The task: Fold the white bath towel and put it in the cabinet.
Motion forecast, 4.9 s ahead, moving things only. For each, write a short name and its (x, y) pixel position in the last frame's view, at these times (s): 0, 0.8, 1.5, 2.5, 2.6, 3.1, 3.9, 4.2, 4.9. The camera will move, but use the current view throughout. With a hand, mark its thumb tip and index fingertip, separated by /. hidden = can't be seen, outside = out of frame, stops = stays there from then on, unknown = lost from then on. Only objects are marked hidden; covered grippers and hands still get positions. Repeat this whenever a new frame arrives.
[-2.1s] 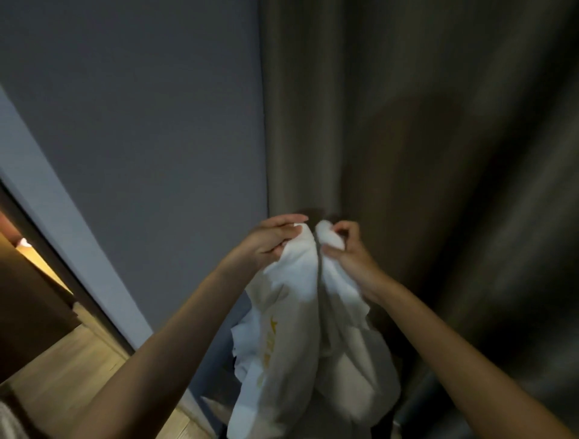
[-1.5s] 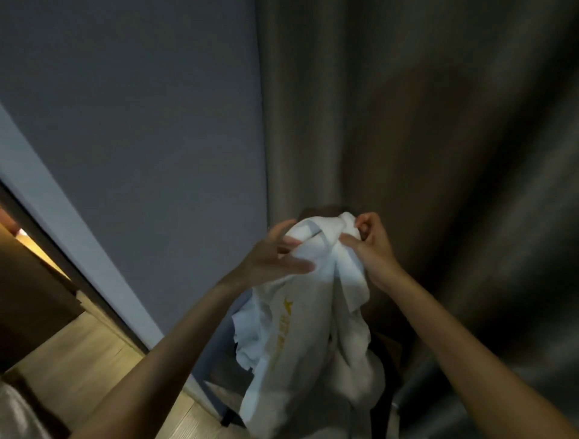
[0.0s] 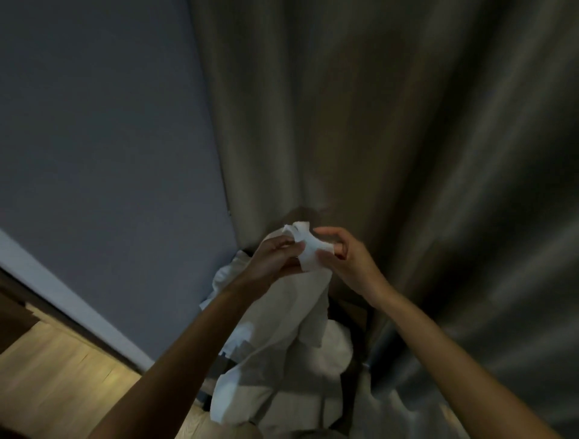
white bath towel: (288, 330) (287, 325) (353, 234) (354, 209) (336, 215) (359, 352) (335, 332) (345, 347) (337, 324)
left hand: (303, 244)/(306, 238) (293, 235)/(298, 235) (390, 151)/(395, 99) (254, 64)/(264, 55) (277, 117)/(274, 111) (348, 264)/(339, 232) (304, 269)/(306, 268) (340, 306)/(342, 293) (289, 258)/(283, 261)
right hand: (318, 250)/(317, 232) (339, 230)/(332, 223) (474, 21)/(462, 3) outside outside (408, 214)/(398, 206) (437, 214)/(428, 202) (406, 208)/(400, 198) (468, 175)/(464, 162)

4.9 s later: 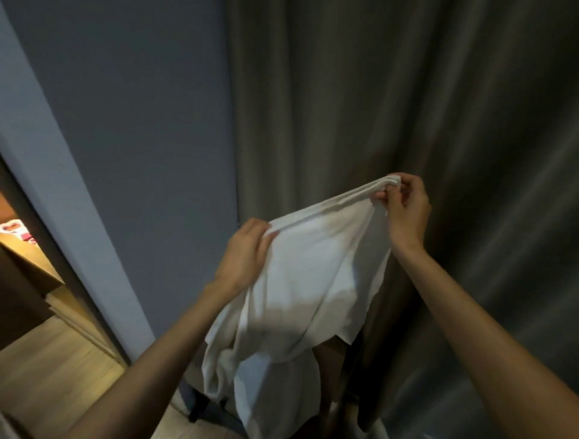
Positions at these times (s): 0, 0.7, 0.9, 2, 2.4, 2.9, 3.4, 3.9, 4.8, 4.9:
white bath towel: (303, 281) (301, 262) (301, 287) (301, 308) (318, 286) (323, 289) (315, 295) (313, 301) (311, 322) (316, 321)
left hand: (274, 230)/(271, 236) (268, 178)/(272, 172) (274, 210)/(277, 199) (281, 267)/(276, 245) (329, 281)/(306, 251) (264, 254)/(253, 257) (220, 268)/(205, 275) (194, 264)/(182, 262) (290, 269)/(280, 250) (322, 271)/(309, 251)
right hand: (393, 184)/(391, 176) (400, 176)/(402, 169) (393, 205)/(391, 199) (342, 212)/(336, 212) (369, 200)/(362, 198) (418, 186)/(412, 184) (400, 199)/(395, 197) (391, 210)/(386, 208) (351, 224)/(344, 225) (343, 225)/(335, 225)

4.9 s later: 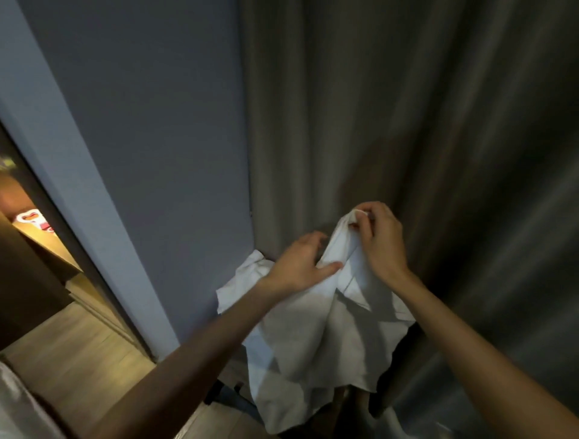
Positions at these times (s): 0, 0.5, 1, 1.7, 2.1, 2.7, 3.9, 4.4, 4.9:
white bath towel: (335, 312) (334, 302) (323, 276) (325, 282) (335, 277) (318, 266) (318, 250) (354, 178) (315, 209)
left hand: (340, 261)/(326, 240) (326, 214)/(311, 215) (322, 169)/(315, 170) (327, 179)/(319, 176) (354, 182)/(343, 175) (280, 171)/(282, 162) (251, 137)/(258, 134) (218, 10)/(220, 13) (165, 5)/(178, 6)
right hand: (363, 214)/(355, 214) (377, 219)/(371, 219) (383, 241)/(386, 239) (334, 272)/(338, 258) (347, 265)/(366, 249) (386, 275)/(379, 272) (400, 217)/(397, 215) (464, 46)/(456, 26) (484, 62)/(475, 45)

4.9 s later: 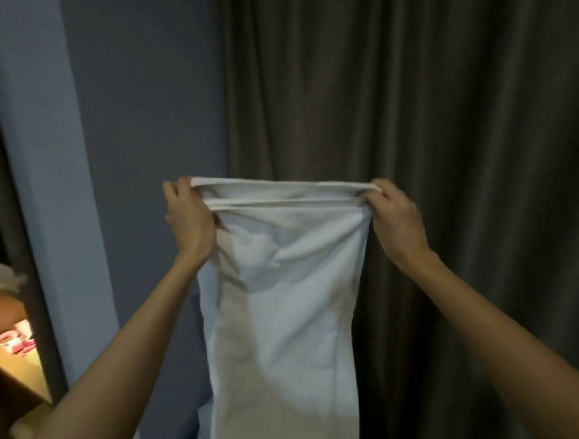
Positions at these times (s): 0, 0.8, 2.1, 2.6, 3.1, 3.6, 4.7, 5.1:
white bath towel: (282, 303) (280, 376) (287, 362) (280, 309) (273, 288) outside outside outside
left hand: (189, 191)/(195, 188) (183, 236)/(196, 238) (165, 246)/(178, 253) (221, 214)/(229, 213) (223, 241)/(228, 241) (177, 389)/(183, 389) outside outside
right hand: (368, 208)/(362, 199) (362, 259)/(359, 250) (348, 233)/(343, 235) (348, 219)/(337, 219) (350, 260)/(339, 261) outside outside outside

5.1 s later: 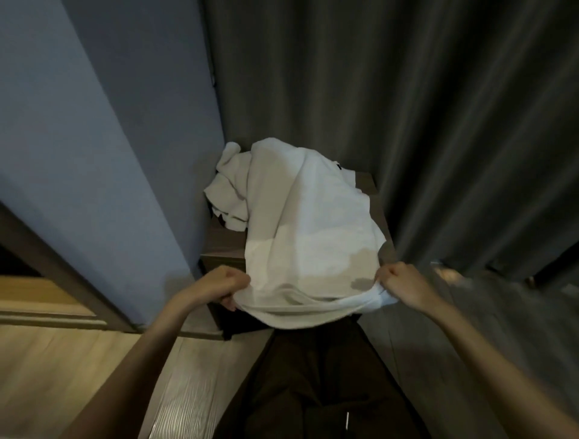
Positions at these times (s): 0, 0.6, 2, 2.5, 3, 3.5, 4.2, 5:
white bath towel: (309, 235) (314, 250) (309, 241) (309, 229) (310, 239) (308, 246) (305, 248) (305, 224)
left hand: (249, 280)/(251, 289) (254, 252)/(249, 246) (275, 179)/(259, 173) (260, 175)/(251, 179) (300, 225)/(296, 206) (264, 290)/(235, 269) (257, 293)/(248, 262) (247, 238)/(243, 230)
right hand: (380, 273)/(378, 288) (370, 269)/(374, 272) (353, 200)/(370, 203) (349, 193)/(354, 180) (332, 238)/(327, 221) (338, 308)/(329, 289) (316, 349)/(309, 311) (344, 243)/(341, 231)

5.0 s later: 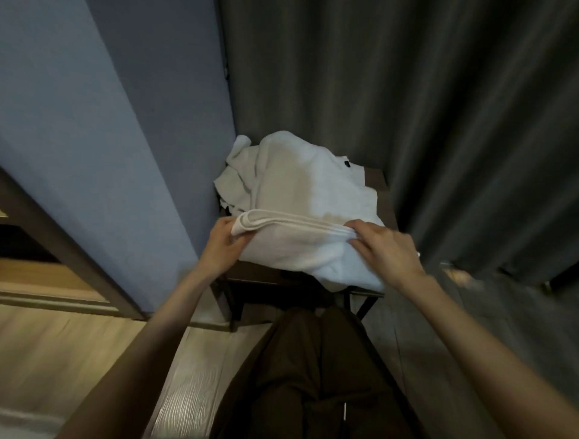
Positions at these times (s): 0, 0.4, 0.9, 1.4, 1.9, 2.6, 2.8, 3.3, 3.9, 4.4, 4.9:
white bath towel: (312, 217) (305, 210) (306, 211) (313, 215) (315, 201) (327, 198) (324, 193) (317, 201) (319, 189) (358, 87) (324, 246)
left hand: (254, 229)/(250, 222) (251, 194)/(244, 199) (288, 227)/(291, 213) (270, 284)/(276, 234) (266, 232)/(273, 210) (270, 169)/(253, 162) (274, 151)/(259, 153) (274, 156)/(264, 167) (284, 173)/(258, 183) (305, 64)/(295, 73) (269, 229)/(257, 233)
right hand: (351, 237)/(349, 226) (352, 210)/(348, 198) (315, 249)/(312, 231) (343, 290)/(336, 245) (372, 234)/(355, 215) (389, 187)/(405, 177) (391, 170)/(401, 170) (373, 190)/(386, 182) (338, 232)/(343, 188) (408, 95)/(397, 65) (363, 278)/(346, 240)

